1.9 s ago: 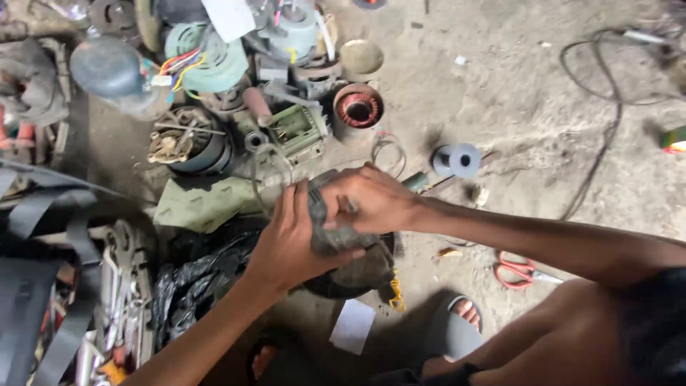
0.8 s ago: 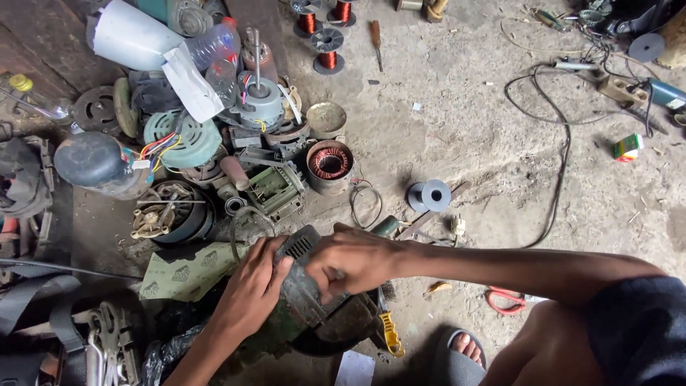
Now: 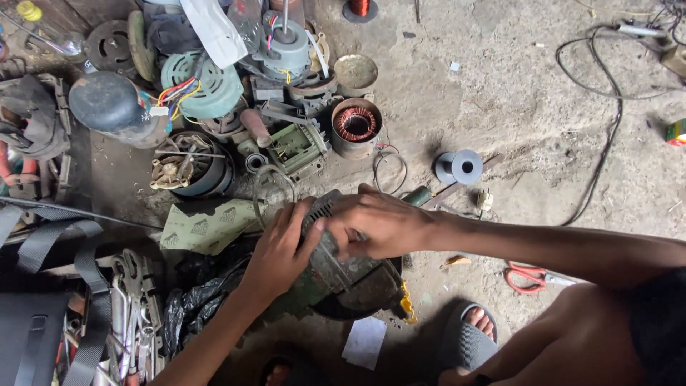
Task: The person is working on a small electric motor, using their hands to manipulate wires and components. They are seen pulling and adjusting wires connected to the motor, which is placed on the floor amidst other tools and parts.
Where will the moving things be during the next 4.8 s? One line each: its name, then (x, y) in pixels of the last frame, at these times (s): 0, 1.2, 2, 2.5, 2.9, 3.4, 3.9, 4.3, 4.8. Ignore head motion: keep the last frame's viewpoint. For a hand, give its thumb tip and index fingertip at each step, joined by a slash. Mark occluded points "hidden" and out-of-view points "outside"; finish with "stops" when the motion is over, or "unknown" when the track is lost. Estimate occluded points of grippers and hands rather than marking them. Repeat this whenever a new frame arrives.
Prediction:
green and gray electric power tool: (337, 257) (330, 262) (329, 262) (332, 260) (335, 258) (334, 260) (332, 264) (325, 263) (323, 264)
right hand: (339, 257)/(346, 252) (341, 281)/(348, 265) (343, 273)/(348, 263) (332, 252)/(337, 248) (328, 245)/(335, 236) (327, 245)/(336, 242) (327, 256)/(334, 253) (338, 282)/(341, 266) (335, 278)/(342, 262)

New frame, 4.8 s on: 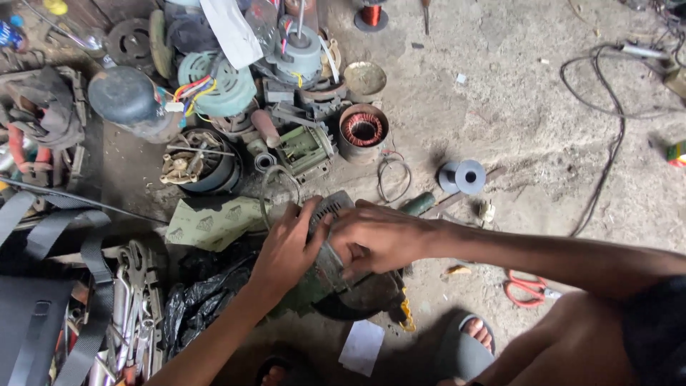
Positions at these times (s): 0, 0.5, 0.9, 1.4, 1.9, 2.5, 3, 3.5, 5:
green and gray electric power tool: (332, 265) (333, 266) (340, 267) (342, 268) (347, 266) (331, 269) (333, 267) stops
left hand: (327, 216)/(320, 197) (324, 216)/(321, 200) (321, 218)/(319, 200) (320, 221)/(318, 204) (322, 222)/(321, 204) (322, 222)/(319, 202) (321, 221)/(311, 204) (322, 219)/(310, 206) (322, 221)/(309, 210)
right hand: (344, 278)/(352, 263) (346, 284)/(352, 268) (336, 256)/(341, 251) (335, 262)/(345, 251) (340, 258)/(347, 246) (345, 285)/(352, 267) (351, 288)/(356, 277) (350, 276)/(355, 265) (342, 275)/(348, 260)

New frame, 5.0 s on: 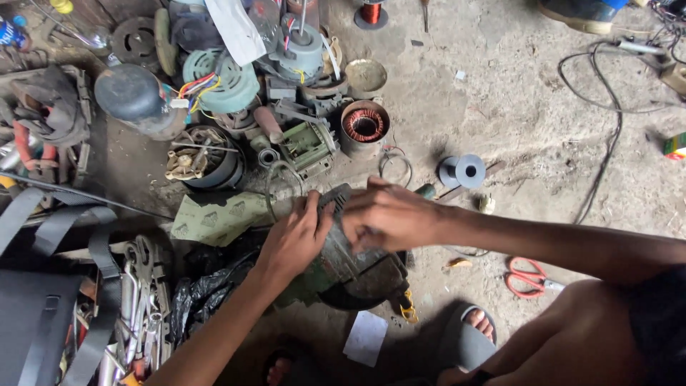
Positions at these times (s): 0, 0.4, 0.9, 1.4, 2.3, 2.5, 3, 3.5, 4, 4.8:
right hand: (349, 256)/(354, 242) (347, 234)/(355, 225) (349, 242)/(358, 227) (350, 244)/(356, 227) (353, 264)/(358, 244) (349, 247)/(353, 235) (357, 218)/(361, 204) (354, 210)/(352, 204) (345, 237)/(350, 229) (349, 262)/(353, 244)

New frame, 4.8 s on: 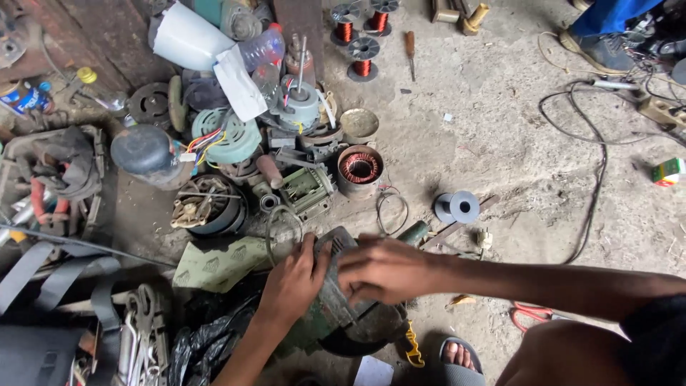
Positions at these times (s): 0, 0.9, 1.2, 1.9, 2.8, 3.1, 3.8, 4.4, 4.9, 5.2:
small piece of sandpaper: hidden hidden hidden hidden (374, 223) (373, 242) (373, 236) (346, 265) (357, 254) (357, 255)
left hand: (327, 259)/(310, 237) (324, 252)/(312, 244) (318, 240)/(313, 252) (318, 239)/(309, 237) (306, 303)/(350, 266) (352, 331)/(343, 268) (300, 277)/(295, 225) (346, 326)/(341, 271) (344, 327)/(338, 268) (346, 321)/(333, 265)
right hand: (352, 308)/(355, 290) (337, 290)/(339, 280) (334, 278)/(343, 271) (347, 302)/(345, 301) (376, 226)/(380, 220) (376, 243)/(379, 237) (377, 239)/(377, 234) (349, 269)/(352, 261) (361, 257)/(363, 251) (360, 259)/(362, 253)

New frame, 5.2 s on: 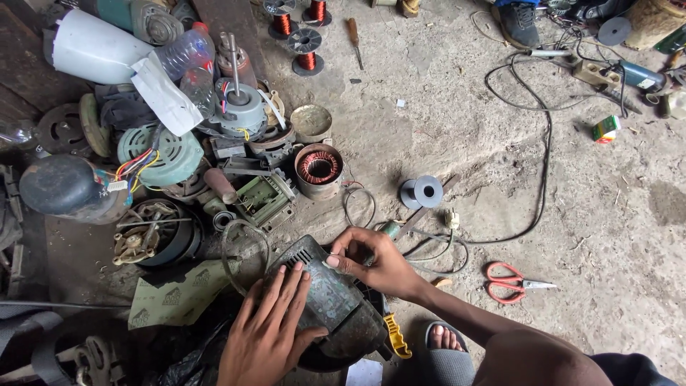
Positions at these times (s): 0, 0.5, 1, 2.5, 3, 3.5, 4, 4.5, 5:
small piece of sandpaper: (329, 261) (327, 274) (307, 281) (329, 265) (322, 277) (322, 288) (312, 278) (312, 272) (325, 287)
left hand: (328, 332)/(305, 277) (252, 339)/(255, 317) (298, 359)/(264, 341) (315, 355)/(260, 343) (317, 357)/(262, 349) (319, 353)/(263, 346) (315, 349)/(261, 343) (326, 352)/(271, 347) (321, 346)/(270, 355)
right hand: (332, 264)/(334, 257) (330, 277)/(333, 268) (309, 285)/(324, 277) (333, 263)/(329, 252) (326, 281)/(323, 271) (327, 293)/(341, 287) (315, 282)/(332, 276) (317, 277)/(325, 272) (327, 292)/(333, 286)

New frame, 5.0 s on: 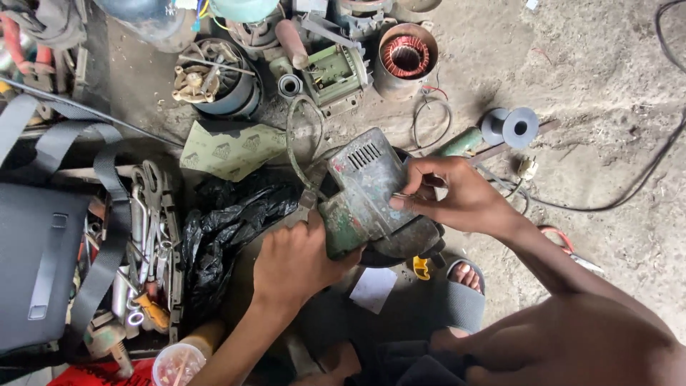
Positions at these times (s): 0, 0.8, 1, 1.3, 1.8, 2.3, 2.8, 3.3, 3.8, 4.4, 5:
green and gray electric power tool: (373, 199) (370, 210) (370, 217) (369, 213) (367, 215) (357, 214) (357, 217) (365, 212) (376, 215) (361, 214) (360, 213)
left hand: (363, 253)/(312, 241) (360, 262)/(310, 250) (358, 265)/(308, 251) (360, 266)/(310, 245) (351, 257)/(309, 243) (350, 259)/(302, 244) (351, 258)/(303, 250) (359, 278)/(298, 219) (360, 279)/(311, 250) (354, 263)/(296, 231) (357, 261)/(297, 225)
right hand: (395, 205)/(405, 200) (389, 209)/(398, 209) (374, 194)/(386, 188) (370, 190)/(383, 184) (374, 205)/(391, 199) (376, 220)/(394, 213) (369, 200)/(387, 199) (382, 219)/(400, 210) (383, 198)/(403, 196) (377, 214)/(395, 206) (377, 216)/(392, 212)

